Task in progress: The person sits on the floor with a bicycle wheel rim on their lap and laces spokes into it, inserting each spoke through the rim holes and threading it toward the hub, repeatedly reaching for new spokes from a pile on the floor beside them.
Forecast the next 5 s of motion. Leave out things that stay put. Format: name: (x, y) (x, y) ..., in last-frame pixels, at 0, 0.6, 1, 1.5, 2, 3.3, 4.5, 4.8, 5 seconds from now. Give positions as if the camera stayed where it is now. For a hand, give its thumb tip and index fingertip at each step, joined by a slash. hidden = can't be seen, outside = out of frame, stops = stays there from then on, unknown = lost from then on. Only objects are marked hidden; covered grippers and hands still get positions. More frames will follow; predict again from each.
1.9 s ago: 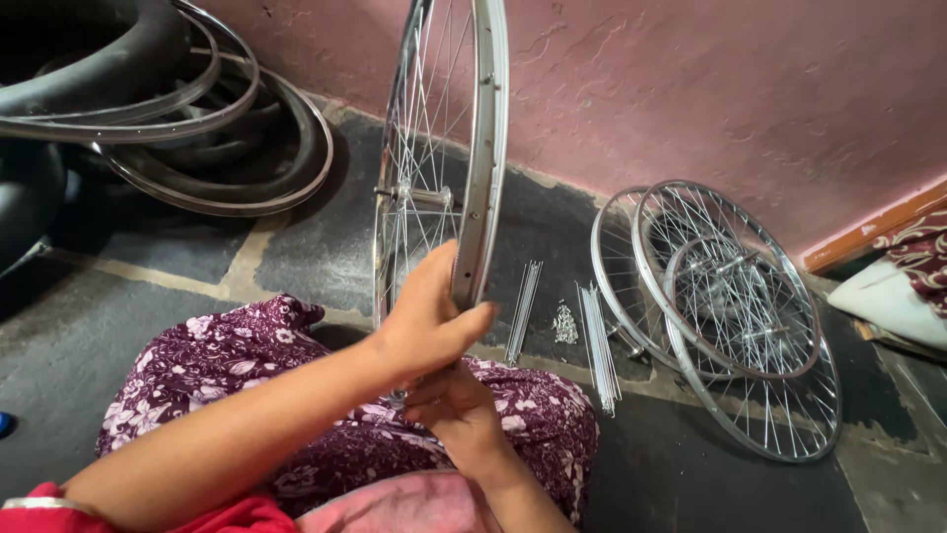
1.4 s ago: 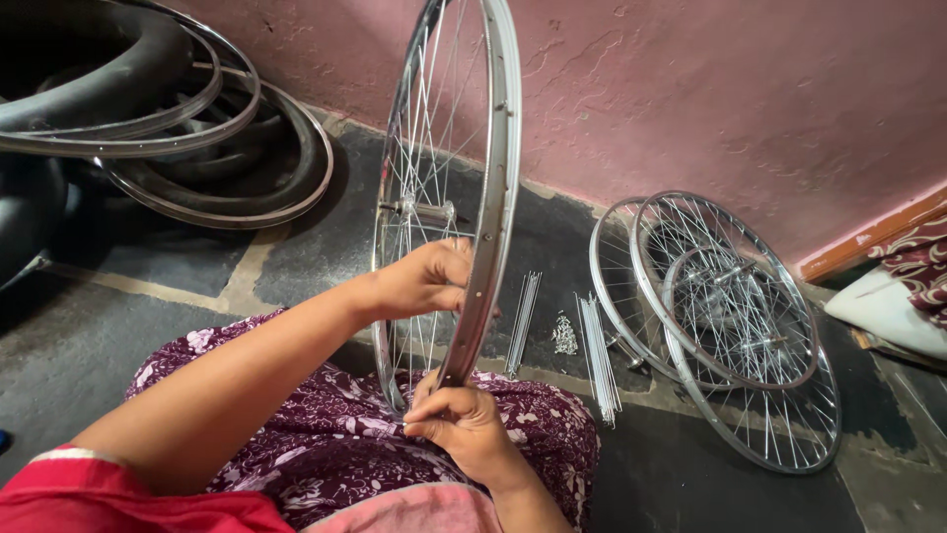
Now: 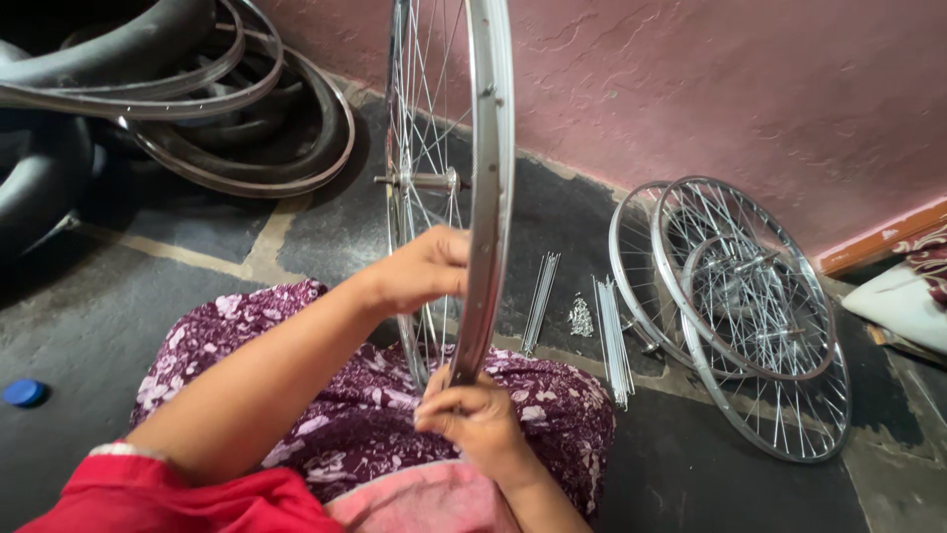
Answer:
small silver spoke nipple: hidden (515, 357) (517, 303) (506, 283) (505, 286) (502, 281) hidden hidden hidden
right hand: (420, 426)/(422, 418) (516, 369)/(519, 360) (522, 307)/(532, 300) (502, 293)/(508, 288) (503, 293)/(510, 287) (502, 290)/(508, 282) (496, 306)/(497, 298) (494, 304)/(505, 297) (497, 312)/(494, 300)

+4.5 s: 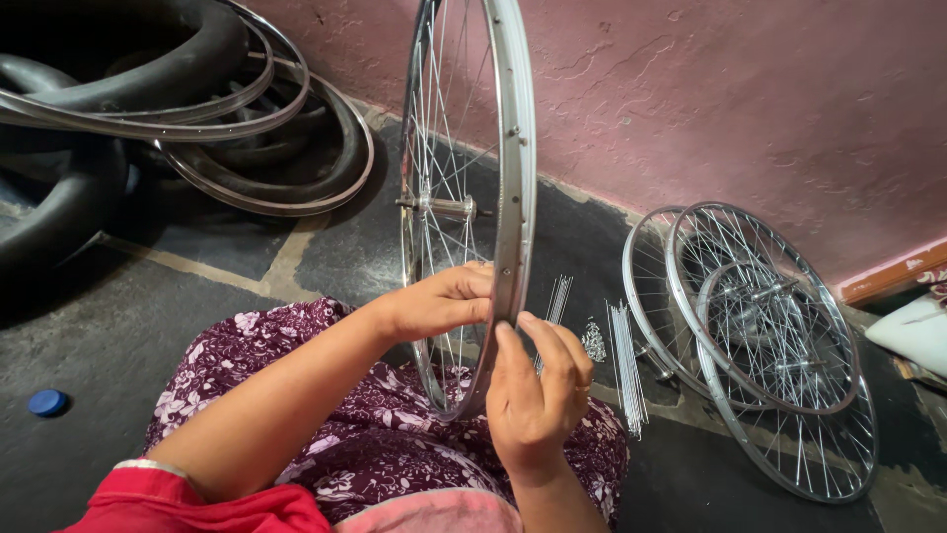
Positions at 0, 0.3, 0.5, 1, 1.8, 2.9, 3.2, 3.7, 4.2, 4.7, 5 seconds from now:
left hand: (500, 316)/(511, 321) (498, 323)/(510, 312) (497, 323)/(510, 318) (488, 323)/(505, 317) (525, 361)/(527, 299) (495, 390)/(495, 322) (493, 387)/(496, 327) (492, 386)/(495, 324) (494, 388)/(501, 332) (491, 390)/(499, 335) (464, 404)/(491, 354)
right hand: (505, 332)/(506, 325) (504, 330)/(514, 324) (506, 338)/(504, 327) (498, 333)/(506, 325) (501, 328)/(508, 324) (465, 362)/(473, 350) (465, 371)/(470, 357) (462, 367)/(473, 354) (472, 376)/(472, 362) (462, 364)/(471, 355) (556, 197)/(544, 187)

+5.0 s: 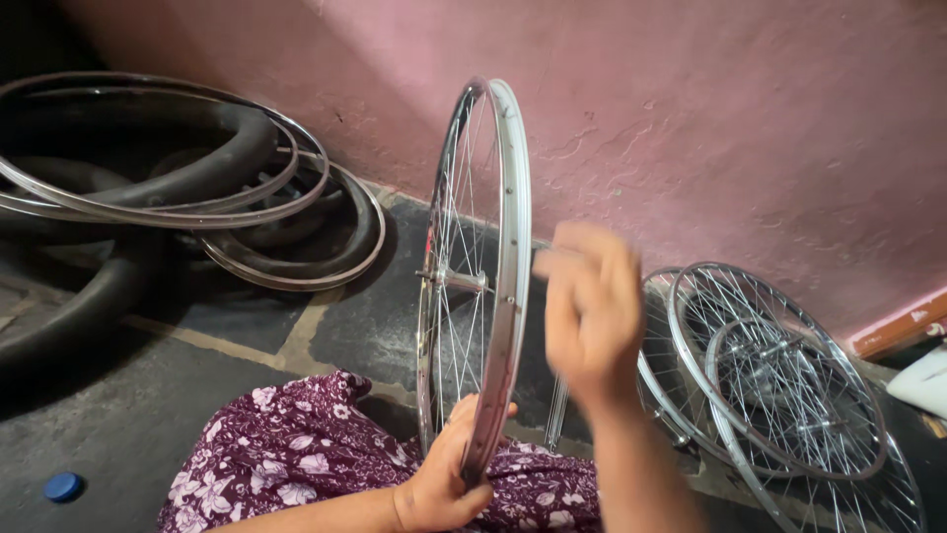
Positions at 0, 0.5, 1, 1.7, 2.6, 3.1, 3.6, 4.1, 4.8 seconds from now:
partly laced silver bicycle wheel: (463, 281) (464, 279) (463, 278) (468, 278) (484, 258) (503, 265) (503, 278) (509, 282) (506, 262)
left hand: (479, 481)/(505, 427) (487, 478)/(507, 413) (481, 482)/(504, 417) (455, 470)/(483, 394) (409, 395)/(426, 335) (467, 281)/(454, 196) (420, 379)/(434, 293) (395, 397)/(415, 308) (368, 303)/(371, 221)
right hand: (559, 278)/(547, 270) (519, 108)/(514, 106) (519, 114)/(518, 109) (526, 103)/(524, 99) (555, 409)/(559, 408) (542, 428)/(546, 428) (547, 435)/(551, 430) (560, 426)/(564, 424) (570, 409)/(572, 415)

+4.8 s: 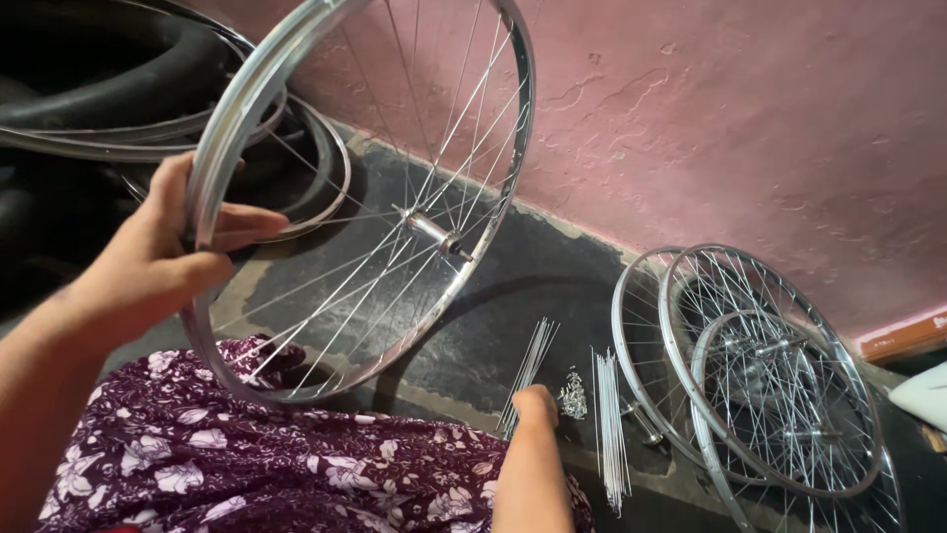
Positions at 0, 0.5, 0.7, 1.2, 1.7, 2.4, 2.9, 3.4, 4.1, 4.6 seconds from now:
partly laced silver bicycle wheel: (422, 225) (435, 227) (437, 228) (438, 230) (441, 232) (447, 235) (455, 241) (461, 250) (442, 252) (439, 248)
thin steel spoke: hidden (546, 263) (530, 277) (525, 289) (533, 289) (525, 283) (521, 283) (408, 236) (358, 231) (342, 227)
left hand: (216, 267)/(227, 157) (207, 250)/(217, 148) (208, 251)/(218, 148) (203, 258)/(218, 151) (216, 255)/(229, 154) (221, 262)/(235, 160) (237, 276)/(252, 175) (262, 293)/(281, 194) (314, 221)/(336, 229) (295, 213)/(302, 203)
right hand: (527, 392)/(530, 397) (598, 333)/(595, 332) (607, 332)/(603, 332) (603, 333)/(599, 334) (612, 338)/(608, 336) (604, 332)/(600, 320) (598, 327)/(606, 328) (500, 275)/(523, 258) (447, 275)/(477, 265) (442, 273)/(475, 259)

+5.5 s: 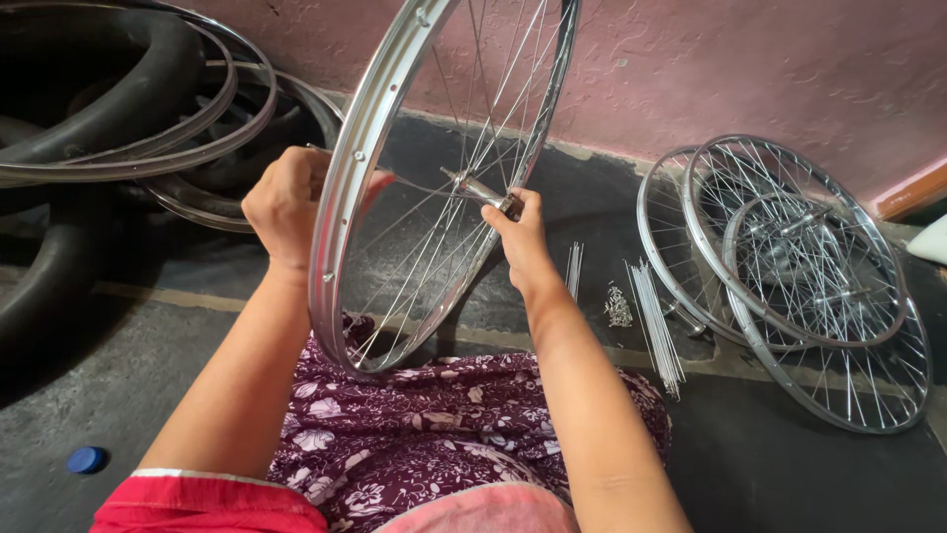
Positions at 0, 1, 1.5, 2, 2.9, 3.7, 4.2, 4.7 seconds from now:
thin steel spoke: (397, 179) (377, 195) (377, 199) (394, 193) (406, 203) (379, 203) (381, 205) (403, 194)
left hand: (393, 173)/(328, 169) (310, 193)/(316, 187) (311, 206)/(314, 196) (399, 195)/(339, 175) (384, 213)/(397, 212) (314, 199)/(319, 191) (321, 217)/(317, 205) (392, 182)/(345, 162)

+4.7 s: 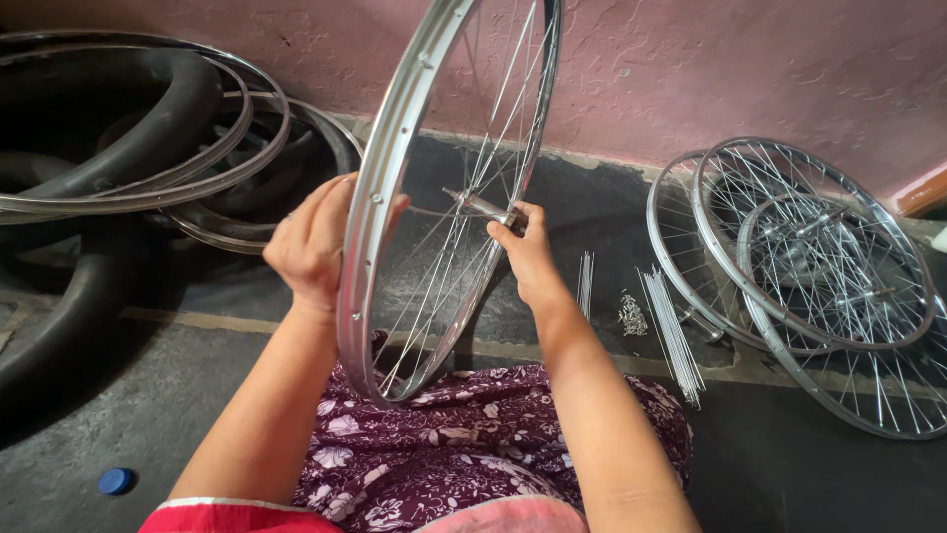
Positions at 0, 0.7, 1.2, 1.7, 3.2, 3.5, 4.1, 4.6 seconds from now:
partly laced silver bicycle wheel: (479, 207) (467, 209) (473, 210) (477, 208) (486, 213) (492, 215) (490, 213) (506, 216)
thin steel spoke: (408, 209) (405, 227) (429, 231) (389, 222) (428, 280) (430, 274) (439, 268) hidden
left hand: (397, 199)/(352, 181) (382, 232)/(403, 220) (392, 216)/(394, 229) (307, 223)/(312, 217) (376, 359)/(392, 352) (365, 385)/(394, 348) (415, 392)/(430, 369) (412, 231)/(424, 198)
right hand: (490, 226)/(514, 204) (483, 229)/(504, 207) (488, 231)/(508, 209) (490, 229)/(511, 209) (500, 232)/(518, 212) (507, 240)/(512, 219) (503, 235)/(496, 226) (599, 301)/(602, 276)

